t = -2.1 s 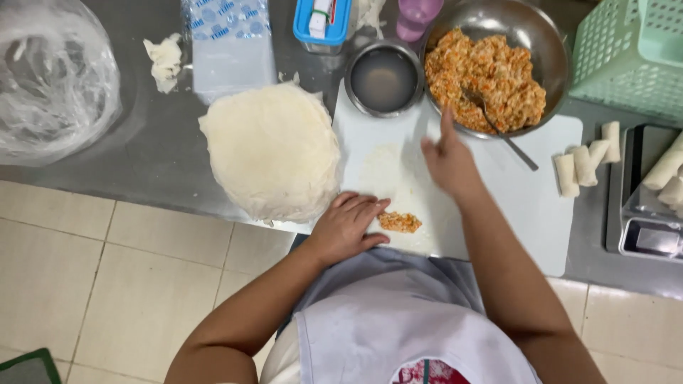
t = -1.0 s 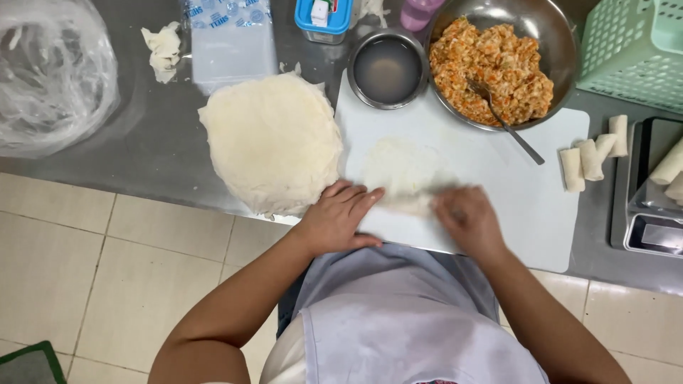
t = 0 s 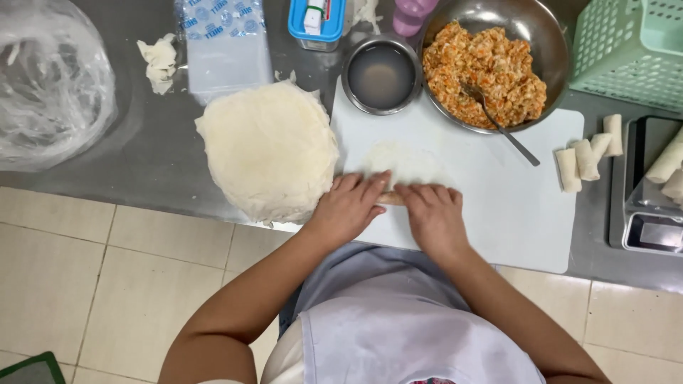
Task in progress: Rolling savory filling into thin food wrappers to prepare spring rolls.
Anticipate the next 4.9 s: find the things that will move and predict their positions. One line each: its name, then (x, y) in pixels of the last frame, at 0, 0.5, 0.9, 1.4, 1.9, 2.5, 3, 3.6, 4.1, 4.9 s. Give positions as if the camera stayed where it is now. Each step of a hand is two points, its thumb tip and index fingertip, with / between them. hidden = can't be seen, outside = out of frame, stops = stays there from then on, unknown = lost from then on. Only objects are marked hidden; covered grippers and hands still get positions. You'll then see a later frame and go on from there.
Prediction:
spring roll wrapper: (397, 190) (414, 190) (405, 184) (407, 179) (404, 167) (392, 209) stops
left hand: (383, 209)/(387, 177) (403, 211)/(406, 190) (401, 202)/(401, 176) (403, 182)/(395, 178) (409, 182)/(410, 177) (389, 225)/(393, 218) (382, 227)/(391, 218) (386, 226)/(392, 215) (386, 226)/(392, 216) (384, 192)/(384, 183)
right hand: (408, 206)/(398, 189) (443, 212)/(440, 197) (414, 210)/(403, 199) (422, 181)/(427, 174) (413, 142)/(412, 121) (410, 215)/(402, 187) (406, 194)/(394, 168) (394, 191)/(379, 170) (422, 219)/(412, 191) (405, 198)/(404, 197)

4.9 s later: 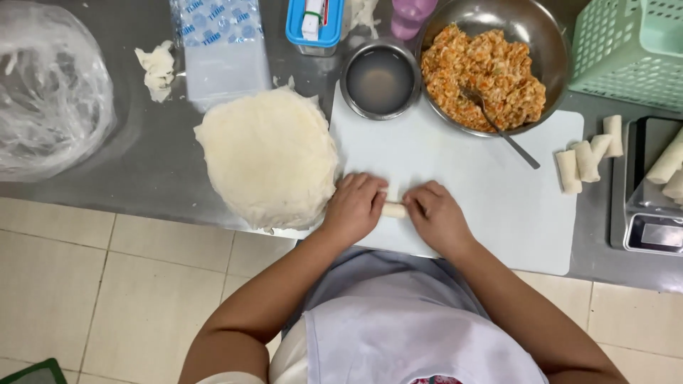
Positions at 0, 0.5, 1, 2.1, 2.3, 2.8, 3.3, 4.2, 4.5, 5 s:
metal fork: (503, 133) (503, 133) (503, 133) (503, 133) (503, 133) (503, 133) (503, 133) (503, 133) (522, 113) (513, 128)
spring roll wrapper: (394, 210) (397, 197) (401, 239) (532, 175) stops
spring roll wrapper: hidden hidden hidden (394, 196) (370, 121) (252, 105) (289, 142) (420, 201) stops
left hand: (385, 196)/(385, 187) (388, 196)/(390, 193) (384, 242)/(391, 231) (381, 190)/(386, 148) (312, 138)/(333, 113) (174, 152)/(211, 140) (274, 124)/(278, 122) (375, 222)/(393, 213) (405, 237)/(398, 237) (423, 268)/(434, 229)
right hand: (406, 201)/(405, 200) (407, 194)/(404, 183) (401, 248)/(399, 232) (426, 169)/(413, 152) (433, 122)/(417, 100) (308, 133)/(295, 124) (320, 192)/(328, 149) (520, 200)/(505, 206) (559, 137)/(541, 115) (522, 130)/(526, 128)

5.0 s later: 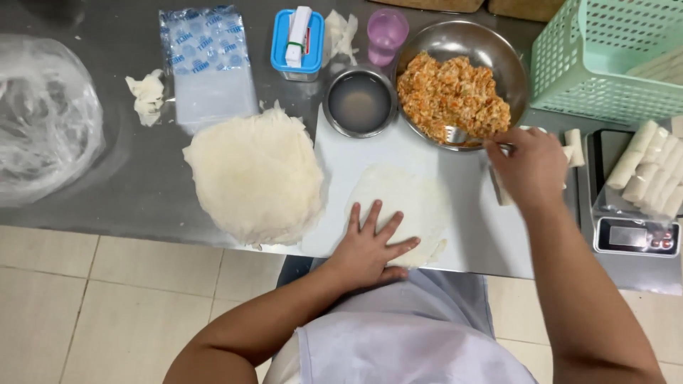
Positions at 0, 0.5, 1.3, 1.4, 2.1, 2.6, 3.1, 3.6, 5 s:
metal fork: (482, 141) (451, 232) (473, 137) (475, 145) (483, 150) stops
spring roll wrapper: (401, 213) (401, 213) (401, 213) (401, 213) (403, 197) (402, 203) (399, 197) (408, 201) (405, 195)
left hand: (409, 277)/(418, 239) (393, 256)/(406, 206) (392, 248)/(391, 205) (385, 253)/(384, 208) (396, 211)/(396, 187) (396, 225)/(405, 197) (383, 219)/(388, 197) (399, 224)/(400, 204) (402, 195)/(396, 197)
right hand: (491, 143)/(495, 140) (475, 234)/(480, 235) (499, 163)/(490, 146) (480, 169)/(463, 151) (403, 208)/(398, 197) (394, 233)/(395, 215) (396, 222)/(388, 213) (431, 213)/(428, 204) (420, 199)/(423, 186)

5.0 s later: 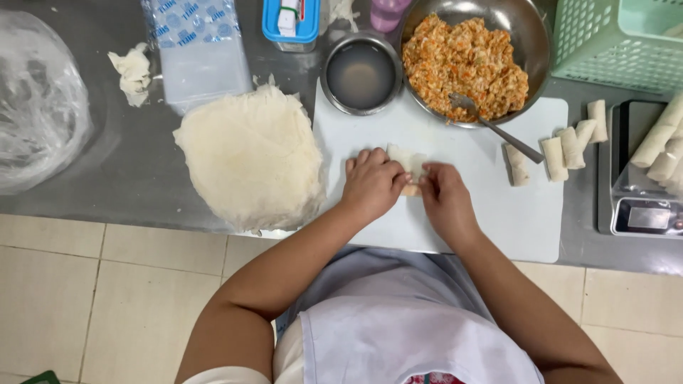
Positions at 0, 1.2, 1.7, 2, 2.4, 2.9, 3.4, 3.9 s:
spring roll wrapper: (409, 178) (382, 207) (382, 209) (383, 211) (375, 211) (379, 210) (381, 213) (378, 207)
left hand: (406, 178)/(399, 179) (381, 223)/(385, 215) (371, 225)/(383, 214) (371, 229)/(385, 214) (370, 227)/(383, 212) (370, 226)/(383, 211) (371, 224)/(383, 210) (375, 186)/(374, 180)
right hand: (425, 181)/(429, 167) (403, 218)/(391, 189) (396, 191)/(382, 167) (395, 188)/(382, 164) (380, 205)/(362, 187) (401, 212)/(383, 192) (379, 200)/(361, 183) (394, 185)/(391, 183)

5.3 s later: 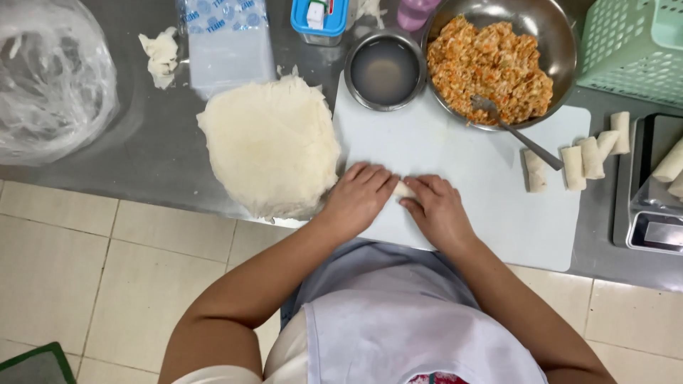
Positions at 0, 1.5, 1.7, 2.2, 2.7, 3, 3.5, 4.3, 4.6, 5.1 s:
metal fork: (516, 133) (516, 133) (516, 133) (516, 133) (509, 117) (512, 139) (533, 110) (516, 121) (518, 122) (465, 223)
spring roll wrapper: (403, 190) (528, 184) stops
spring roll wrapper: hidden (290, 156) (383, 198) (465, 173) (429, 192) stops
portion of orange filling: hidden hidden hidden hidden hidden hidden hidden hidden (479, 109) (418, 222)
left hand: (391, 190)/(396, 181) (278, 131)/(277, 129) (383, 174)/(383, 170) (423, 184)/(440, 181) (432, 230)/(439, 224) (437, 214)/(451, 206) (448, 230)/(464, 205) (432, 254)/(441, 225) (427, 250)/(438, 227) (408, 240)/(426, 195)
right hand: (405, 201)/(407, 180) (341, 193)/(335, 168) (379, 210)/(375, 167) (495, 201)/(483, 198) (528, 137)/(525, 132) (534, 152)/(528, 150) (553, 115)/(564, 122) (530, 117)/(535, 126) (531, 124)/(536, 130) (487, 226)/(491, 232)

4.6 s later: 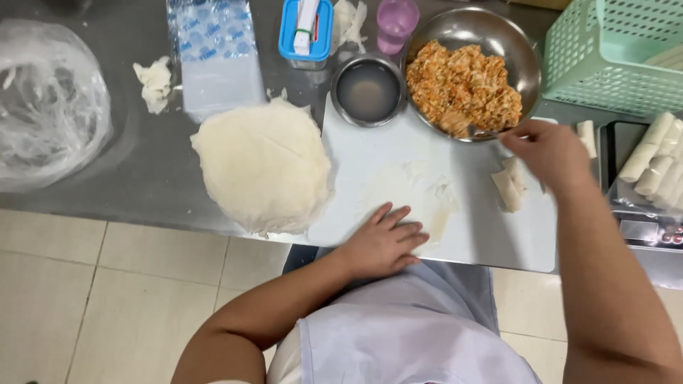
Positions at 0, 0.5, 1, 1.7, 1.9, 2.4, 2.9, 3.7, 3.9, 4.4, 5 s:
metal fork: (491, 134) (450, 231) (446, 233) (448, 232) (437, 234) (512, 140) (510, 150) stops
portion of orange filling: (456, 125) (406, 233) (388, 232) (400, 229) (401, 230) (397, 228) (397, 228) hidden hidden hidden hidden
left hand: (417, 260)/(425, 237) (398, 251)/(412, 207) (392, 261)/(409, 203) (401, 243)/(415, 207) (398, 238)/(409, 206) (390, 249)/(387, 198) (384, 234)/(389, 199) (382, 258)/(386, 199) (405, 219)/(402, 185) (401, 224)/(408, 201) (386, 212)/(394, 200)
right hand: (503, 137)/(509, 142) (471, 233)/(476, 239) (476, 235)/(482, 240) (472, 235)/(481, 244) (456, 237)/(464, 246) (544, 155)/(542, 156) (448, 143)/(447, 138) (433, 210)/(435, 203) (426, 196)/(418, 185) (403, 237)/(404, 209) (400, 215)/(391, 205)

